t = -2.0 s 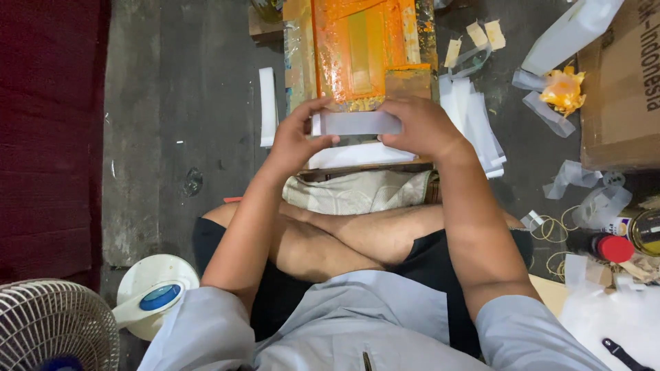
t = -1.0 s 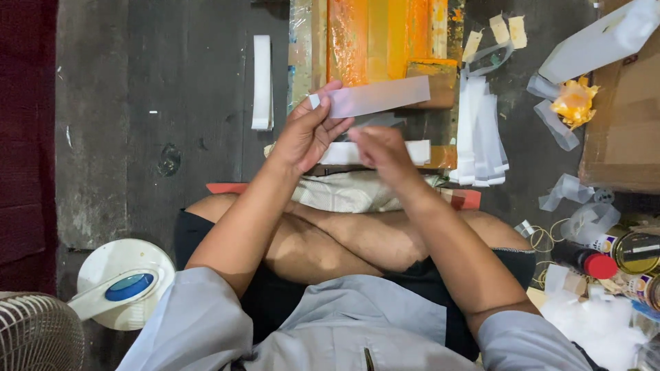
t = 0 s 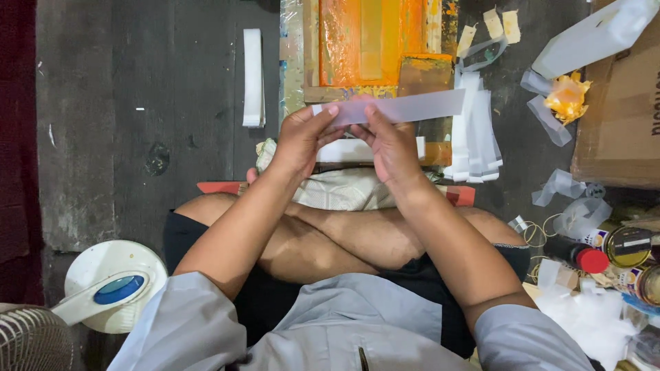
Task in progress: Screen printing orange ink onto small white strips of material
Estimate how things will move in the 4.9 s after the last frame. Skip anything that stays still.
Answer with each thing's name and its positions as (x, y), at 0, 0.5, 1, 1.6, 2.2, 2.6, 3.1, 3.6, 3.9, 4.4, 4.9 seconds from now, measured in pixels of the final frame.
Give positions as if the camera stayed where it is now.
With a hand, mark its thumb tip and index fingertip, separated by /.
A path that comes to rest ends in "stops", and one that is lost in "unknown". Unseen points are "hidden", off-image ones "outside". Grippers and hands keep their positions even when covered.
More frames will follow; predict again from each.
translucent white strip: (390, 109) (361, 86) (354, 83) (360, 80) (361, 77) (362, 76) (361, 75) (360, 73) (361, 75) (362, 83) (362, 82)
left hand: (337, 108)/(337, 107) (306, 88)/(307, 89) (300, 83)/(299, 87) (299, 83)/(296, 90) (292, 80)/(291, 82) (292, 81)/(292, 77) (293, 81)/(294, 77) (284, 74)/(295, 75) (295, 81)/(293, 77) (301, 86)/(293, 79) (301, 87)/(286, 75)
right hand: (367, 105)/(365, 99) (408, 84)/(404, 92) (419, 80)/(419, 81) (428, 80)/(433, 70) (429, 80)/(432, 71) (429, 79)/(433, 70) (427, 81)/(429, 73) (439, 79)/(426, 73) (437, 78)/(427, 74) (423, 82)/(431, 76) (423, 81)/(440, 67)

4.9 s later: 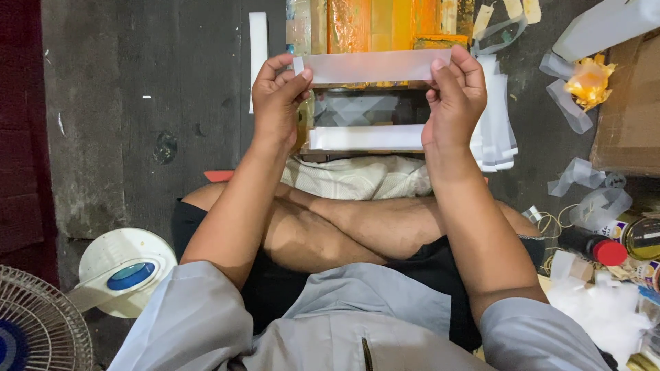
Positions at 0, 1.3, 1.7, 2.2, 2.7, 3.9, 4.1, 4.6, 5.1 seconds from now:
translucent white strip: (372, 67) (406, 87) (398, 96) (406, 90) (411, 84) (415, 72) (412, 72) (402, 76) (396, 77)
left hand: (309, 72)/(293, 60) (341, 94)/(337, 87) (356, 105)/(349, 96) (356, 102)/(351, 94) (349, 98)/(346, 96) (340, 93)/(337, 99) (338, 92)/(334, 98) (329, 91)/(322, 99) (325, 89)/(316, 97)
right hand: (437, 65)/(455, 49) (374, 93)/(380, 84) (353, 107)/(362, 94) (362, 98)/(372, 93) (373, 91)/(381, 90) (417, 64)/(419, 63) (425, 62)/(427, 60) (445, 57)/(447, 59) (454, 56)/(453, 63)

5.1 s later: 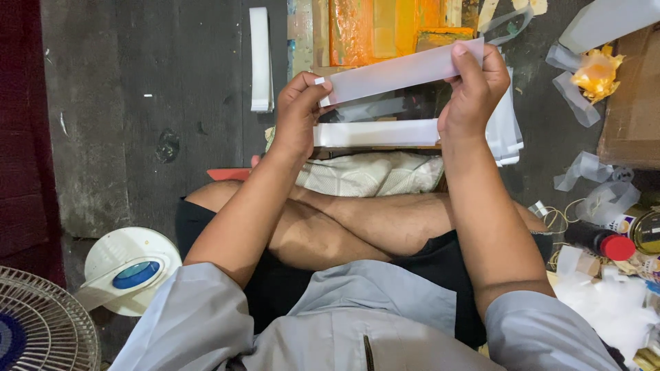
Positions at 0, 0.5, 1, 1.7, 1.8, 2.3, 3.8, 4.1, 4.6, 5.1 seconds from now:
translucent white strip: (400, 72) (401, 70) (402, 94) (405, 102) (405, 98) (403, 104) (390, 102) (373, 112) (346, 118) (346, 118)
wooden printing screen with orange ink: (385, 20) (385, 20) (385, 20) (385, 20) (385, 20) (385, 20) (385, 20) (385, 20) outside outside
ink-stained wooden squeegee: (445, 42) (445, 42) (445, 42) (445, 42) (445, 42) (445, 42) (445, 42) (445, 42) (451, 46) (459, 33)
left hand: (327, 85)/(319, 93) (330, 86)/(321, 90) (358, 124)/(361, 105) (365, 137)/(369, 124) (365, 137)/(369, 124) (361, 134)/(366, 125) (363, 133)/(365, 120) (351, 130)/(355, 120) (316, 129)/(324, 118) (315, 128)/(320, 123)
right hand: (459, 50)/(458, 57) (474, 44)/(470, 27) (463, 42)/(464, 25) (462, 42)/(461, 26) (462, 42)/(461, 26) (461, 45)/(459, 38) (439, 55)/(459, 15) (430, 89)/(432, 36) (413, 86)/(413, 46) (408, 70)/(421, 51)

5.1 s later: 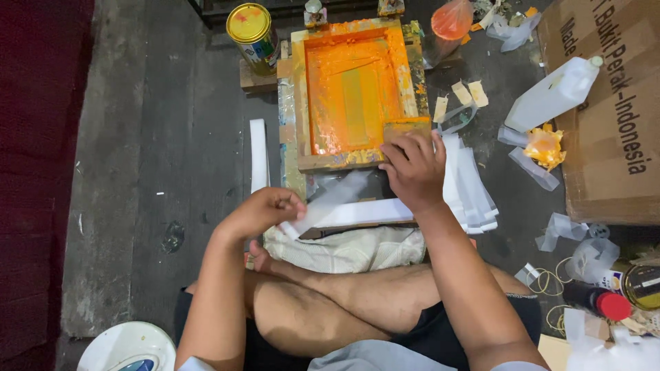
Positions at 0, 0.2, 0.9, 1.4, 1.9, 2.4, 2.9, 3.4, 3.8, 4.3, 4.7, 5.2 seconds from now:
translucent white strip: (328, 203) (337, 182) hidden hidden hidden hidden hidden hidden hidden hidden hidden hidden
ink-stained wooden squeegee: (406, 136) (410, 124) (412, 116) (411, 122) (404, 148) (401, 150) (392, 138) (352, 95) (354, 123) (357, 127) (350, 107) (351, 152)
left hand: (302, 214)/(306, 209) (329, 199)/(332, 190) (367, 188)/(354, 158) (333, 198)/(322, 178) (321, 183)/(297, 157) (319, 188)/(297, 158) (322, 179)/(295, 145) (329, 170)/(293, 135) stops
right hand: (375, 162)/(383, 147) (378, 155)/(390, 130) (379, 146)/(403, 113) (381, 151)/(398, 118) (382, 168)/(385, 137) (387, 167)/(383, 139) (387, 136)/(378, 135) (350, 107)/(338, 89) (351, 134)/(344, 121) (355, 129)/(350, 124) (343, 115)/(331, 104) (349, 163)/(338, 152)

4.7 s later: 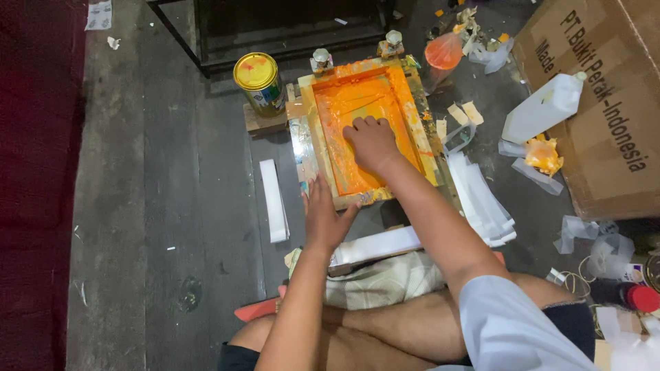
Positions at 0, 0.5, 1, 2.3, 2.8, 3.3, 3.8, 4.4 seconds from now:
ink-stained wooden squeegee: (370, 138) (381, 181) (375, 144) (389, 181) (376, 151) (388, 185) (369, 133) (389, 189)
left hand: (361, 206)/(320, 172) (361, 204)/(319, 172) (361, 205)/(319, 172) (350, 198)/(321, 175) (354, 194)/(322, 173) (346, 195)/(323, 174) (342, 191)/(323, 171) (347, 196)/(324, 173)
right hand: (361, 146)/(348, 137) (377, 192)/(363, 182) (366, 146)/(359, 142) (380, 189)/(372, 182) (365, 161)/(351, 141) (380, 191)/(373, 190) (360, 141)/(352, 137) (384, 198)/(374, 195)

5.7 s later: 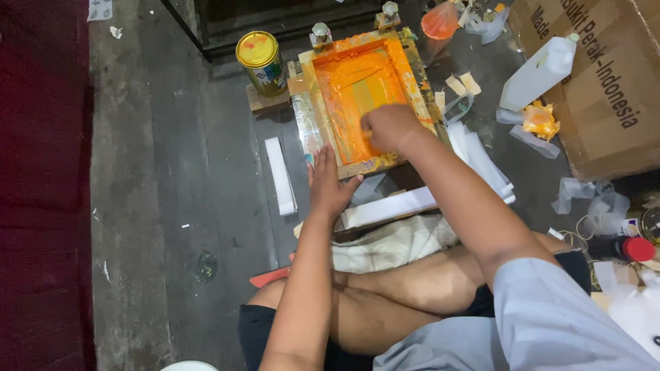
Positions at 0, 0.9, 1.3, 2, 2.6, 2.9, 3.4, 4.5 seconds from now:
ink-stained wooden squeegee: (384, 132) (389, 153) (369, 106) (385, 151) (365, 96) (384, 151) (448, 129) (446, 107)
right hand: (375, 136)/(372, 135) (384, 160)/(374, 155) (359, 118)/(355, 111) (382, 159)/(374, 155) (360, 112)/(349, 92) (379, 161)/(373, 154) (445, 146)/(422, 120) (423, 139)/(420, 114)

